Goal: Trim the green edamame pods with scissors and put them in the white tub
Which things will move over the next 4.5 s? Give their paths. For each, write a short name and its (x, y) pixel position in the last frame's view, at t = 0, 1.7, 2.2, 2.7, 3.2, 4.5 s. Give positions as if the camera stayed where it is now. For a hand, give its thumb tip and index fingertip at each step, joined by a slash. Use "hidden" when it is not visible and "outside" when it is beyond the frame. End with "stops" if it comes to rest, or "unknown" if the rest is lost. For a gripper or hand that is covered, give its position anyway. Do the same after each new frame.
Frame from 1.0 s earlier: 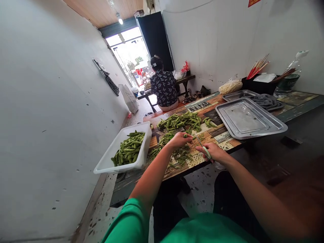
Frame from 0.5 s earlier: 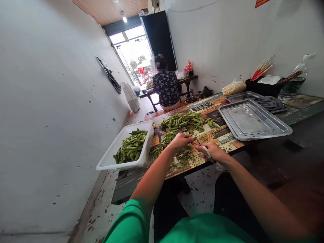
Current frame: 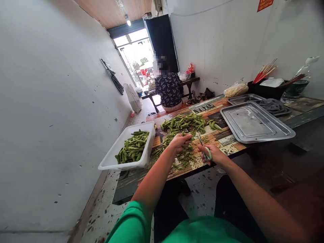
scissors with pale green handles: (205, 148) (220, 141) (220, 143) (214, 146) (206, 148) (206, 146)
left hand: (195, 135)/(190, 137) (201, 128)/(206, 125) (195, 139)/(201, 136) (194, 136)/(193, 133) (195, 134)/(194, 134) (194, 132)/(189, 134)
right hand: (196, 146)/(199, 152) (215, 136)/(214, 143) (215, 139)/(214, 145) (208, 143)/(207, 148) (197, 148)/(204, 152) (198, 145)/(202, 150)

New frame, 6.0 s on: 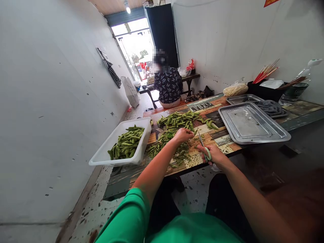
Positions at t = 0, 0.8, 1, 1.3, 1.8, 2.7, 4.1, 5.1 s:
green edamame pod: (195, 133) (192, 139) (194, 137) (193, 137) hidden hidden hidden hidden
left hand: (194, 135)/(193, 136) (195, 138)/(191, 139) (196, 134)/(191, 136) (197, 136)/(193, 136) (137, 121)/(133, 118) (193, 134)/(193, 134) (195, 133)/(188, 135) (197, 135)/(193, 134)
right hand: (196, 147)/(200, 153) (194, 147)/(198, 151) (194, 145)/(197, 151) (194, 143)/(195, 150) (198, 141)/(198, 148) (194, 144)/(197, 150) (195, 144)/(197, 149) (205, 141)/(204, 148)

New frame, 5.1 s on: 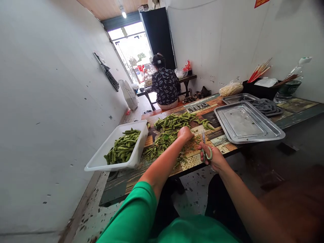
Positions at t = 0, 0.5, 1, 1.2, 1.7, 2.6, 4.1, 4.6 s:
scissors with pale green handles: (205, 147) (203, 148) (201, 149) (201, 149) (204, 147) (196, 149) stops
green edamame pod: hidden (195, 137) (195, 138) (195, 138) (194, 137) (185, 138) hidden hidden
left hand: (193, 136)/(190, 135) (193, 139)/(195, 138) (193, 140)/(195, 138) (194, 140)/(195, 139) (194, 139)/(194, 137) (188, 138)/(187, 138) (190, 139)/(190, 139) (189, 135)/(184, 135)
right hand: (200, 142)/(199, 149) (195, 146)/(198, 151) (194, 147)/(196, 152) (195, 145)/(196, 152) (196, 144)/(199, 151) (189, 146)/(191, 153) stops

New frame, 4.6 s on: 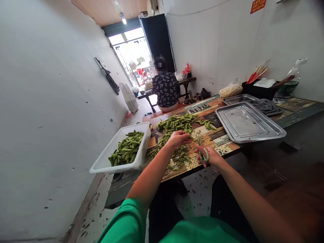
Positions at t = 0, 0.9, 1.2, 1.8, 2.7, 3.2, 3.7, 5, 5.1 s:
scissors with pale green handles: (201, 149) (202, 146) (201, 147) (195, 152) (199, 151) (197, 152) (200, 148) stops
left hand: (192, 135)/(187, 135) (141, 128)/(137, 123) (178, 143)/(177, 141) (184, 137)/(185, 143) (191, 138)/(187, 138) (189, 139)/(185, 139) (166, 133)/(168, 132) (189, 141)/(187, 143) (190, 139)/(187, 140)
right hand: (194, 145)/(196, 152) (197, 142)/(196, 150) (195, 145)/(196, 151) (187, 152)/(191, 157) (191, 148)/(193, 154) (189, 150)/(193, 157) (193, 145)/(195, 151) (189, 150)/(195, 155) (190, 148)/(193, 153)

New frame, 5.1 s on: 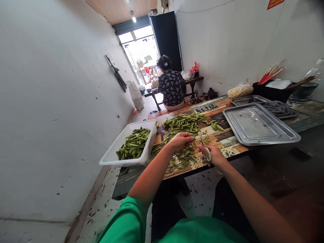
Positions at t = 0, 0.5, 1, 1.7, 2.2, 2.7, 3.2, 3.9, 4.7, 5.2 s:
green edamame pod: hidden hidden hidden (186, 127) (201, 138) (197, 139) (196, 138) hidden hidden hidden
green edamame pod: hidden hidden hidden hidden hidden hidden hidden hidden (191, 133) (195, 138)
left hand: (196, 138)/(194, 140) (198, 139)/(193, 139) (190, 136)/(189, 133) (189, 130)/(188, 130) (200, 139)/(194, 141) (199, 141)/(197, 140) (203, 141)/(199, 139) (180, 133)/(181, 134) (192, 134)/(190, 137) (196, 140)/(194, 145)

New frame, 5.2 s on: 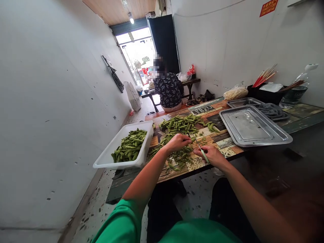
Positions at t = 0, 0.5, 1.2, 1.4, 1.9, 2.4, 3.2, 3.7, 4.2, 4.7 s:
green edamame pod: hidden hidden hidden (187, 131) (190, 135) (192, 139) (193, 139) (176, 131) hidden hidden
left hand: (192, 142)/(190, 146) (194, 136)/(189, 136) (194, 138)/(190, 137) (190, 136)/(190, 132) (195, 139)/(193, 137) (197, 143)/(192, 146) (197, 139)/(194, 139) (176, 130)/(176, 130) (183, 135)/(182, 135) (194, 139)/(192, 138)
right hand: (195, 152)/(197, 155) (197, 146)/(200, 152) (197, 147)/(200, 154) (199, 146)/(201, 152) (198, 148)/(202, 154) (195, 153)/(198, 155) (193, 150)/(198, 155) (199, 145)/(200, 152) (197, 148)/(198, 154) (196, 150)/(200, 154)

